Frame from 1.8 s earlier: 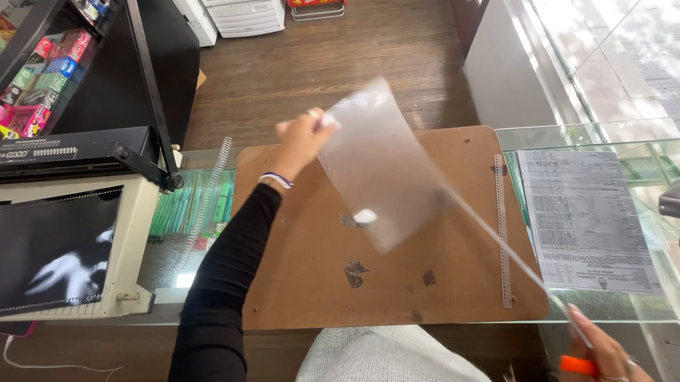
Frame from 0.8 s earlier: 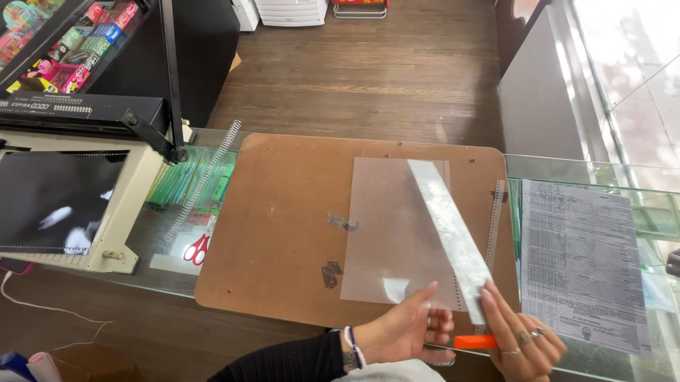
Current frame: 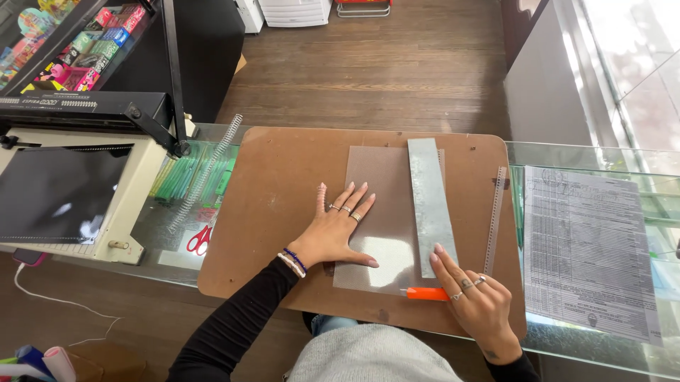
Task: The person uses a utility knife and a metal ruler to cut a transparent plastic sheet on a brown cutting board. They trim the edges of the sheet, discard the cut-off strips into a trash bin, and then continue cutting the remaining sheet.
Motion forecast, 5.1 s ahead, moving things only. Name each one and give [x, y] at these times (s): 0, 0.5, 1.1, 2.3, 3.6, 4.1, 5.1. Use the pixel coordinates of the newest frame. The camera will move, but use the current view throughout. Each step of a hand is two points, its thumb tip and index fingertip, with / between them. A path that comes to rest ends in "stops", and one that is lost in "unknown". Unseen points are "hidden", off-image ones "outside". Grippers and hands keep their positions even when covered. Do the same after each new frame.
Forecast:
metal ruler: [431, 206] [421, 212] [427, 217] [426, 219] [429, 208] [424, 216] [428, 218]
orange utility knife: [428, 294] [423, 310] [424, 328] [408, 307] [447, 302] [428, 308] [423, 333]
left hand: [377, 267]/[373, 195] [423, 182]/[418, 147] [429, 206]/[425, 150] [431, 205]/[424, 148] [430, 196]/[427, 150] [428, 209]/[432, 159] [432, 213]/[434, 156]
right hand: [450, 266]/[433, 255] [428, 301]/[427, 282] [426, 312]/[426, 290] [414, 303]/[410, 274] [455, 299]/[452, 271] [433, 305]/[439, 274] [428, 322]/[429, 295]

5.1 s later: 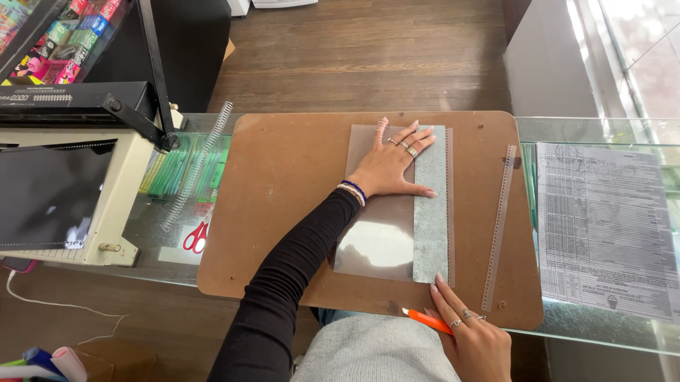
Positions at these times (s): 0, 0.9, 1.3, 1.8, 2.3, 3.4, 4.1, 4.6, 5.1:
left hand: [435, 197]/[434, 137] [434, 202]/[435, 138] [433, 200]/[434, 136] [433, 200]/[434, 137] [433, 200]/[436, 137] [424, 240]/[433, 146] [446, 213]/[432, 145] stops

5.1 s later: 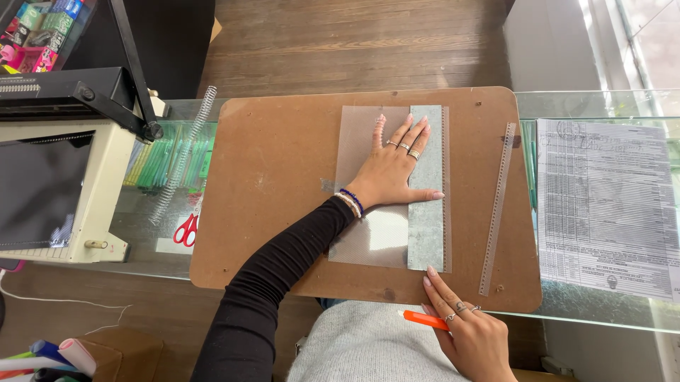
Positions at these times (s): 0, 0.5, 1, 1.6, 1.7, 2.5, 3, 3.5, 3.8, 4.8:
orange utility knife: [427, 320] [428, 319] [429, 320] [428, 321] [428, 322] [429, 319] [439, 317] [471, 137] [461, 128] [448, 125]
left hand: [442, 197]/[428, 126] [441, 198]/[428, 127] [441, 198]/[427, 128] [442, 199]/[427, 129] [442, 199]/[427, 129] [441, 199]/[426, 129] [423, 223]/[428, 128] [431, 227]/[430, 139] [432, 227]/[433, 143] [431, 229]/[433, 156]
right hand: [435, 309]/[427, 278] [433, 304]/[429, 277] [433, 302]/[428, 278] [432, 304]/[429, 279] [433, 304]/[428, 279] [431, 305]/[428, 278] [434, 307]/[429, 278] [473, 151]/[469, 145] [463, 140]/[461, 123] [451, 143]/[453, 128]

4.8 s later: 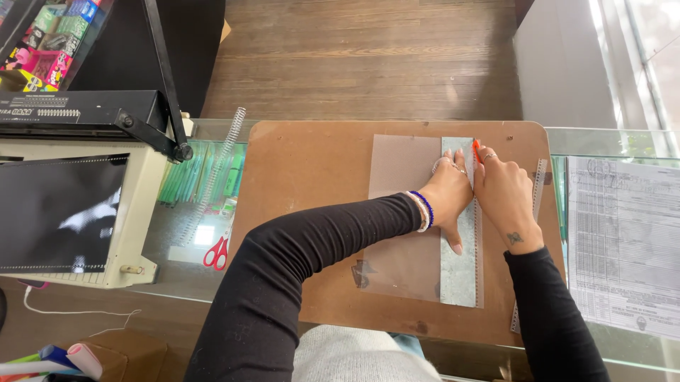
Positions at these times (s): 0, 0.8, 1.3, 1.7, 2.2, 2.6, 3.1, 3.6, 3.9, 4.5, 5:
transparent plastic sheet: [422, 223] [422, 223] [422, 223] [422, 223] [422, 223] [422, 223] [421, 213] [415, 206] [411, 205] [404, 207] [409, 182]
metal ruler: [458, 220] [456, 218] [457, 214] [454, 216] [451, 215] [453, 216] [454, 215] [449, 213] [445, 212] [444, 220] [509, 247]
orange utility knife: [478, 152] [477, 183] [485, 180] [476, 180] [471, 231] [473, 295] [473, 318] [486, 313] [534, 323] [435, 325] [561, 377]
perforated clear plastic strip: hidden hidden hidden hidden hidden [480, 217] [480, 217] [487, 216] [522, 226] [526, 232] [526, 232]
left hand: [457, 253]/[460, 180] [454, 255]/[454, 181] [457, 259]/[461, 162] [455, 259]/[458, 162] [451, 261]/[458, 162] [453, 260]/[459, 162] [455, 260]/[460, 162] [442, 257]/[460, 161] [444, 224]/[442, 149] [401, 205]/[406, 146] [402, 201]/[365, 155]
right hand: [481, 170]/[482, 155] [482, 201]/[482, 182] [487, 197]/[485, 177] [480, 199]/[480, 178] [474, 259]/[476, 232] [478, 332]/[480, 299] [477, 359]/[481, 326] [499, 346]/[494, 310] [535, 349]/[540, 321] [431, 325]/[436, 285] [543, 329]/[543, 331]

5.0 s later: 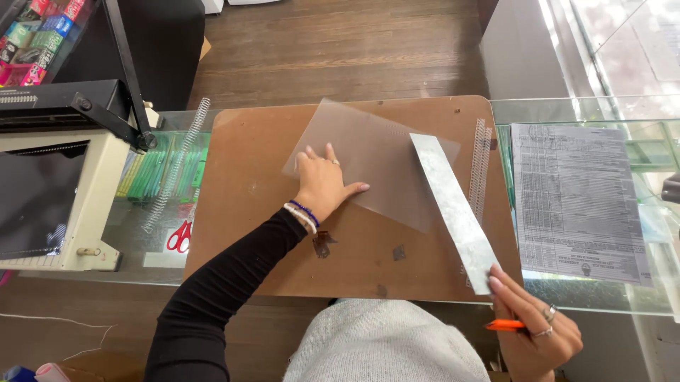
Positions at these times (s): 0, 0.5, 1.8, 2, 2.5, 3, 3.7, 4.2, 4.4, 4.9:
transparent plastic sheet: [372, 168] [364, 173] [357, 193] stops
metal ruler: [455, 210] [400, 203] [413, 202] [417, 200] [417, 199] [415, 200] stops
orange utility knife: [507, 325] [409, 304] [413, 304] [414, 300] [408, 304] [411, 306] [409, 307] [473, 264] [474, 216] [443, 168]
left hand: [367, 186]/[329, 145] [357, 219]/[328, 174] [406, 197]/[410, 165] [409, 208]/[417, 163] [410, 224]/[416, 158] [409, 227]/[413, 158] [410, 225]/[415, 157] [415, 237]/[416, 156] stops
right hand: [490, 284]/[488, 283] [418, 280]/[417, 276] [414, 285]/[422, 279] [416, 284]/[424, 276] [411, 289]/[415, 273] [413, 291]/[418, 273] [413, 292]/[416, 274] [454, 273]/[461, 253] [481, 238]/[474, 221] [449, 186]/[450, 164]

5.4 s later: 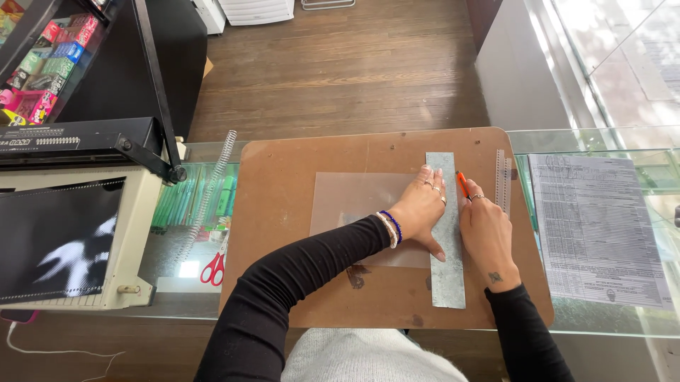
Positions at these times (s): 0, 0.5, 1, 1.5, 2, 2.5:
transparent plastic sheet: [382, 214] [382, 214] [382, 214] [388, 221] [364, 217] [134, 160]
metal ruler: [445, 228] [444, 230] [443, 227] [443, 227] [442, 242] [411, 243]
orange utility knife: [464, 187] [460, 187] [524, 222] [536, 260] stops
left hand: [441, 264]/[442, 184] [439, 265]/[443, 186] [431, 230]/[414, 171] [359, 217]/[330, 173] [325, 185]/[316, 169] outside
right hand: [468, 205]/[467, 184] [463, 205]/[464, 186] [526, 251]/[529, 217] [475, 293]/[496, 256] [441, 327]/[442, 302] [418, 322]/[416, 293]

